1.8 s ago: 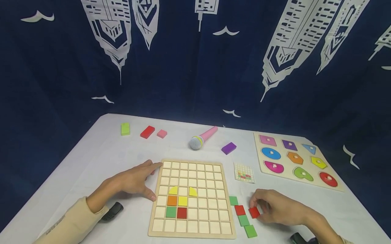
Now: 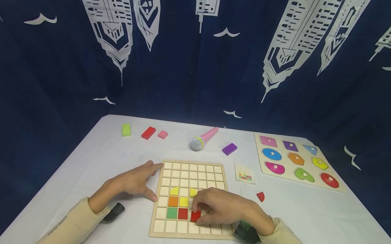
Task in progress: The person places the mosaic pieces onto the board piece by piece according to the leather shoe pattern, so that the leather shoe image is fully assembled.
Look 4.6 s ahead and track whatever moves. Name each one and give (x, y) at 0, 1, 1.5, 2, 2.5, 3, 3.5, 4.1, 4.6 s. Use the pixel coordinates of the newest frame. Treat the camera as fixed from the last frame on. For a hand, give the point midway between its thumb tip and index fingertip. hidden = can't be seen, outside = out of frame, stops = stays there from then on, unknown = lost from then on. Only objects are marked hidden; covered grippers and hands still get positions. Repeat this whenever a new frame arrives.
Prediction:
light green square tile: (251, 232) (251, 232) (251, 232) (251, 232) (251, 229) (230, 209) (204, 212) stops
right hand: (199, 219) (201, 217) (237, 209) (252, 226) (254, 232) (234, 214) (209, 216) stops

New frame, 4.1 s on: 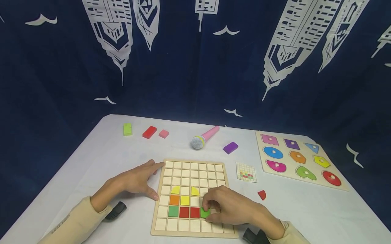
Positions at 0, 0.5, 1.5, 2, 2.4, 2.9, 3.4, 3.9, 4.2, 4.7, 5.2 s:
green square tile: (236, 200) (236, 200) (236, 200) (236, 200) (236, 200) (237, 201) (226, 201) (216, 211) (217, 214) stops
right hand: (211, 217) (209, 217) (212, 218) (241, 206) (241, 199) (242, 202) (231, 201) (222, 210) (223, 214) (226, 218) (249, 225)

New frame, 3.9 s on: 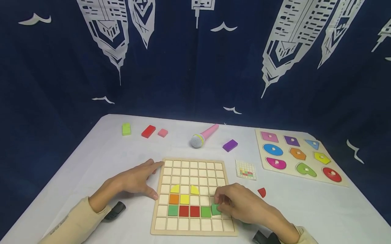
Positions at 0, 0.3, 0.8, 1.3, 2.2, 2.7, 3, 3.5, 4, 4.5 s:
green square tile: (246, 217) (246, 217) (246, 217) (246, 217) (242, 213) (206, 198) (198, 199) stops
right hand: (222, 209) (223, 212) (226, 216) (249, 223) (243, 217) (211, 201) (203, 201) (199, 203) (217, 204) (239, 207)

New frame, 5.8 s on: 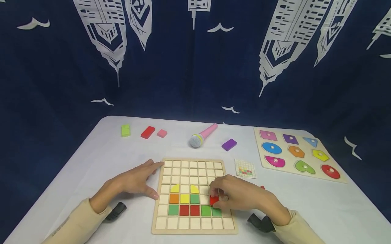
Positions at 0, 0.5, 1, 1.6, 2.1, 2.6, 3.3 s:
red square tile: (214, 201) (204, 199) stops
red quarter-circle tile: (262, 188) (262, 188) (262, 188) (261, 189) (260, 190) (257, 188) (222, 191)
right hand: (218, 203) (207, 201) (209, 213) (245, 190) (262, 190) (260, 190) (225, 194)

